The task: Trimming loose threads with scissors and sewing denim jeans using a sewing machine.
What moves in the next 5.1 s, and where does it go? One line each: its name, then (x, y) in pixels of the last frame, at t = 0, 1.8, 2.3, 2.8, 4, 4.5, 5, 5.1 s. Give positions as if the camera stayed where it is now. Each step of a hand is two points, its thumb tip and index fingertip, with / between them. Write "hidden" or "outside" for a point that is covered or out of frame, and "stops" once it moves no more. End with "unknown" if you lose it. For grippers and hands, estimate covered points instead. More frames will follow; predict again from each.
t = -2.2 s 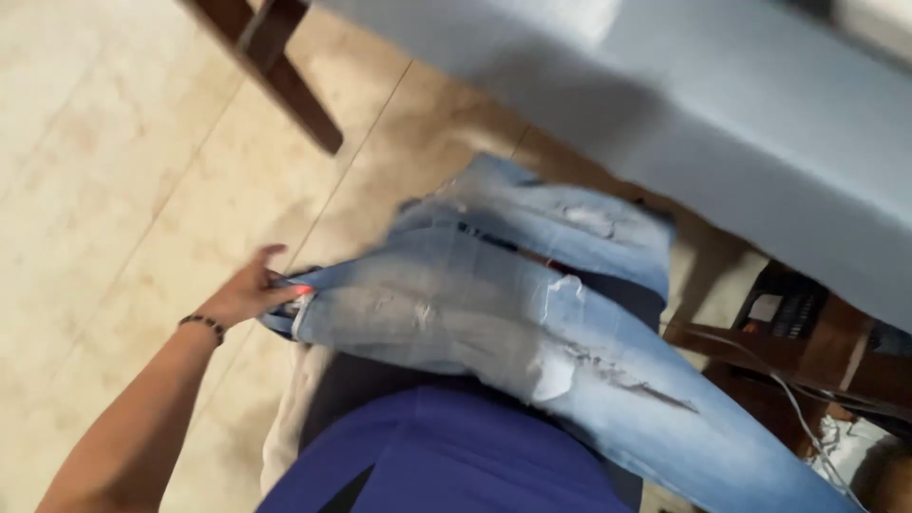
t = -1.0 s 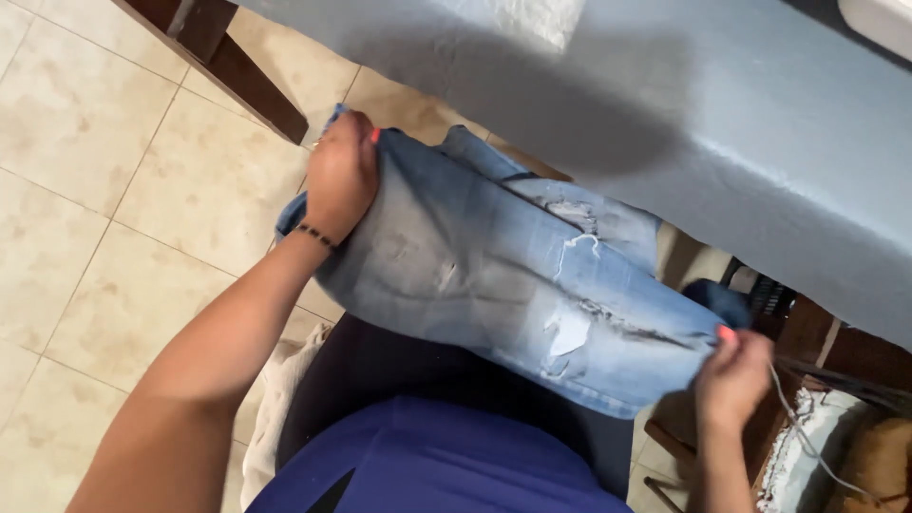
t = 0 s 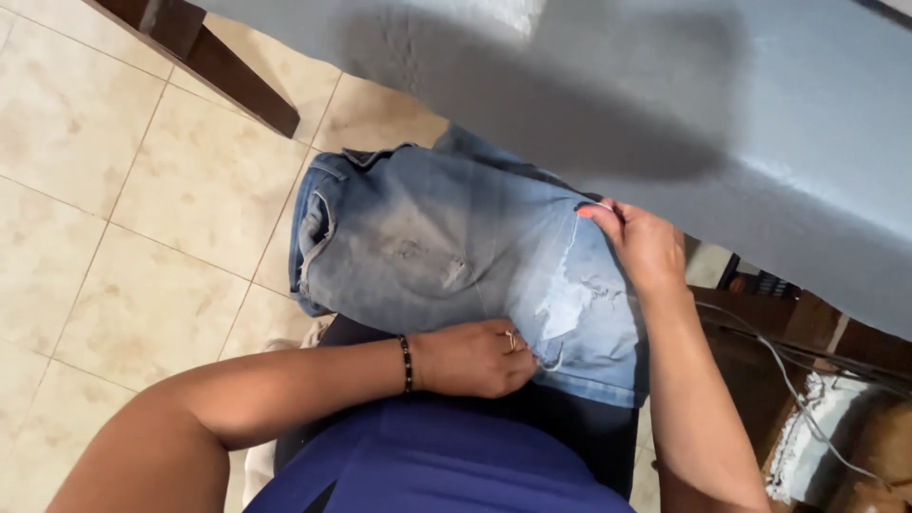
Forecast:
ripped blue denim jeans: (477, 264) (485, 266) (487, 263) (487, 265) (494, 279) (487, 281) (496, 276) (496, 274)
metal scissors: hidden hidden hidden hidden (654, 385) (693, 311) (653, 296) (668, 292)
left hand: (528, 367)/(516, 365) (540, 374)/(527, 370) (544, 377)/(539, 371) (551, 356)/(556, 356) (480, 263)/(490, 260) (592, 239)/(576, 219) (627, 217)/(564, 194) (626, 216)/(570, 196)

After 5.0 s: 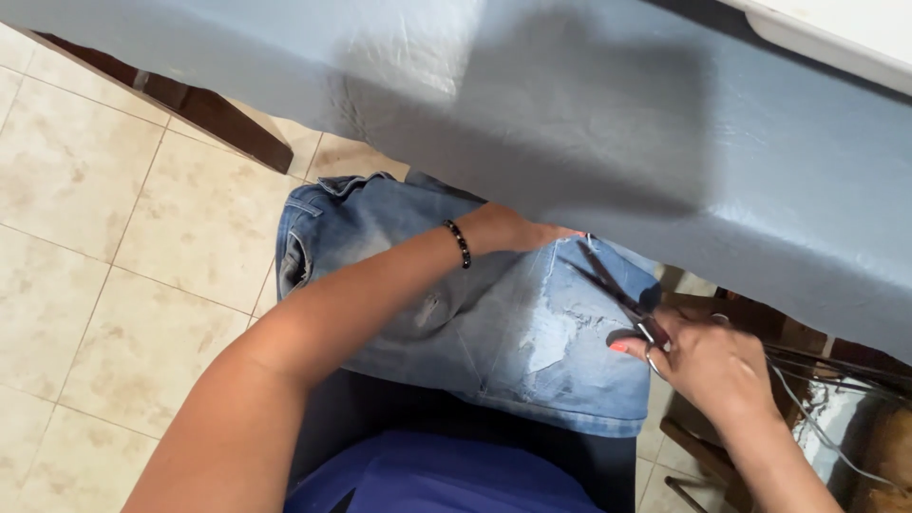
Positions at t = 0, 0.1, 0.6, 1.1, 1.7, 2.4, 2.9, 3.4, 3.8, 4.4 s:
metal scissors: (631, 311) (646, 305) (643, 287) (630, 293) (618, 265) (624, 327) (613, 307) (615, 311) (611, 299) (630, 320)
left hand: (588, 235)/(535, 216) (588, 234)/(541, 217) (551, 231)/(581, 227) (517, 233)/(577, 234) (549, 232)/(585, 223) (496, 232)/(488, 197) (560, 277)/(530, 245) (551, 282)/(540, 219) (568, 282)/(529, 247) (553, 274)/(533, 254)
right hand: (623, 354)/(663, 321) (634, 353)/(679, 321) (636, 320)/(694, 319) (626, 338)/(666, 298) (608, 304)/(665, 281) (618, 365)/(653, 369) (605, 345)/(629, 354) (625, 320)/(655, 364) (622, 314)/(644, 353) (640, 348)/(672, 377)

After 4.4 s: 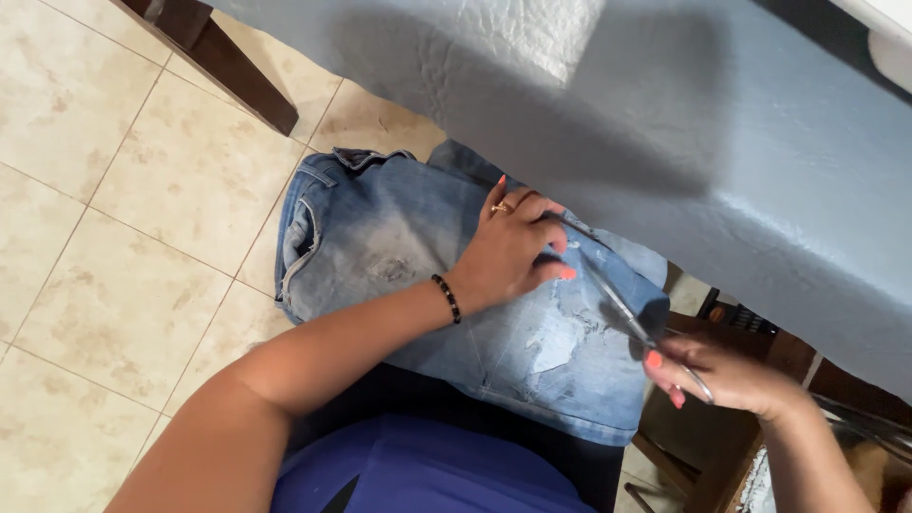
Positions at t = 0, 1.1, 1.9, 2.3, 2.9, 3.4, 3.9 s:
ripped blue denim jeans: (475, 288) (474, 291) (466, 286) (468, 275) (450, 290) stops
metal scissors: (638, 331) (622, 316) (601, 347) (584, 412) (587, 368) (523, 297) (547, 284)
left hand: (571, 275)/(554, 253) (572, 267)/(563, 272) (444, 325)/(450, 308) (476, 336)/(474, 351) (460, 247)/(456, 248) (449, 212)/(441, 215) (386, 174)/(379, 148)
right hand: (646, 359)/(672, 391) (632, 355)/(676, 341) (604, 414)/(621, 386) (592, 449)/(631, 417) (590, 422)/(632, 370) (519, 337)/(567, 319) (534, 329)/(572, 308)

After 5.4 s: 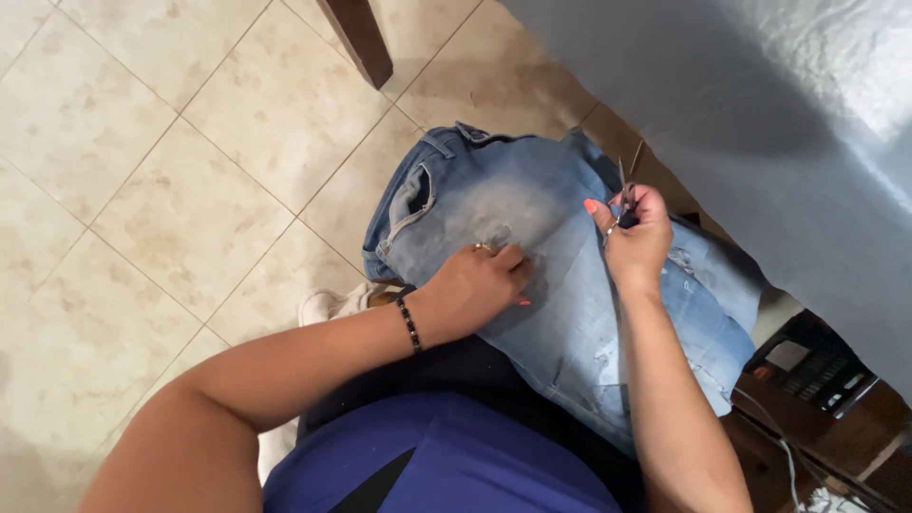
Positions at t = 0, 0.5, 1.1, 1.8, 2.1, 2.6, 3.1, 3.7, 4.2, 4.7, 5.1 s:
metal scissors: (627, 200) (642, 216) (592, 234) (638, 302) (606, 336) (611, 313) (588, 326) (592, 329) (623, 331) (643, 330) (625, 346)
left hand: (522, 301)/(528, 269) (521, 297)/(511, 280) (522, 304)/(522, 249) (536, 251)/(534, 250) (542, 251)/(533, 261) (543, 250)/(529, 262) (553, 260)/(543, 267) (560, 260)/(550, 266) (536, 272)/(552, 235) (542, 237)/(539, 237) (523, 219)/(533, 210)
right hand: (586, 202)/(614, 204) (615, 221)/(646, 220) (552, 260)/(578, 257) (615, 346)/(610, 357) (604, 384)/(637, 365) (608, 354)/(639, 348) (587, 377)/(632, 360) (601, 371)/(635, 358) (617, 365)/(640, 359) (626, 368)/(651, 360) (613, 385)/(639, 368)

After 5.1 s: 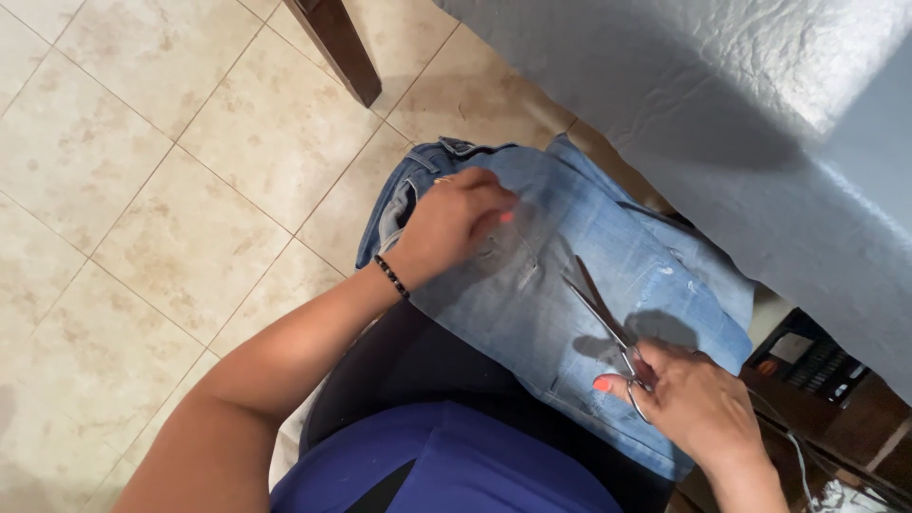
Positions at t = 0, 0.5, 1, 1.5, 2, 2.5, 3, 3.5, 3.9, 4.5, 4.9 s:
metal scissors: (618, 339) (587, 316) (583, 307) (639, 312) (640, 312) (711, 375) (655, 391) (586, 426) (639, 460) (648, 461) (657, 453)
left hand: (508, 219)/(517, 209) (515, 236)/(518, 238) (519, 237)/(519, 241) (364, 126)/(398, 87) (493, 384)/(509, 369) (501, 373)/(524, 323) (539, 376)/(527, 377) (529, 398)/(527, 386) (556, 393)/(558, 392) (569, 391)/(560, 407) (561, 392)/(552, 413)
right hand: (608, 379)/(634, 360) (580, 363)/(625, 355) (574, 346)/(627, 349) (627, 355)/(663, 341) (627, 352)/(658, 348) (683, 403)/(702, 406) (618, 427)/(656, 424) (595, 427)/(596, 411) (605, 468)/(623, 455) outside/(705, 505) (662, 497)/(733, 493)

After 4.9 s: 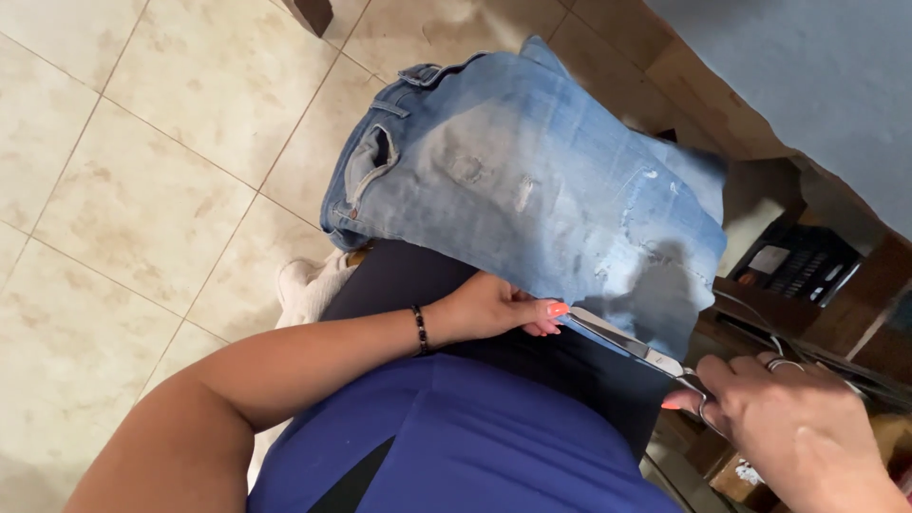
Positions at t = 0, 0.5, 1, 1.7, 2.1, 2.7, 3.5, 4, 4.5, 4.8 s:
ripped blue denim jeans: (539, 197) (540, 196) (542, 195) (547, 203) (553, 211) (553, 235) (565, 251) (596, 249) (574, 245) (570, 242)
metal scissors: (658, 361) (648, 360) (629, 296) (672, 328) (686, 401) (676, 400) (662, 397) (729, 336) (686, 284) (682, 281)
left hand: (561, 309)/(553, 332) (559, 311)/(550, 334) (547, 275)/(538, 297) (547, 319)/(534, 306) (503, 298)/(500, 312) (447, 293)/(448, 296) (688, 255)/(655, 236) (686, 307)/(698, 301) (659, 303)/(668, 293) (655, 295)/(666, 288)
right hand: (666, 401)/(736, 389) (669, 385)/(725, 397) (622, 333)/(653, 319) (627, 339)/(661, 339) (665, 403)/(697, 382) unknown

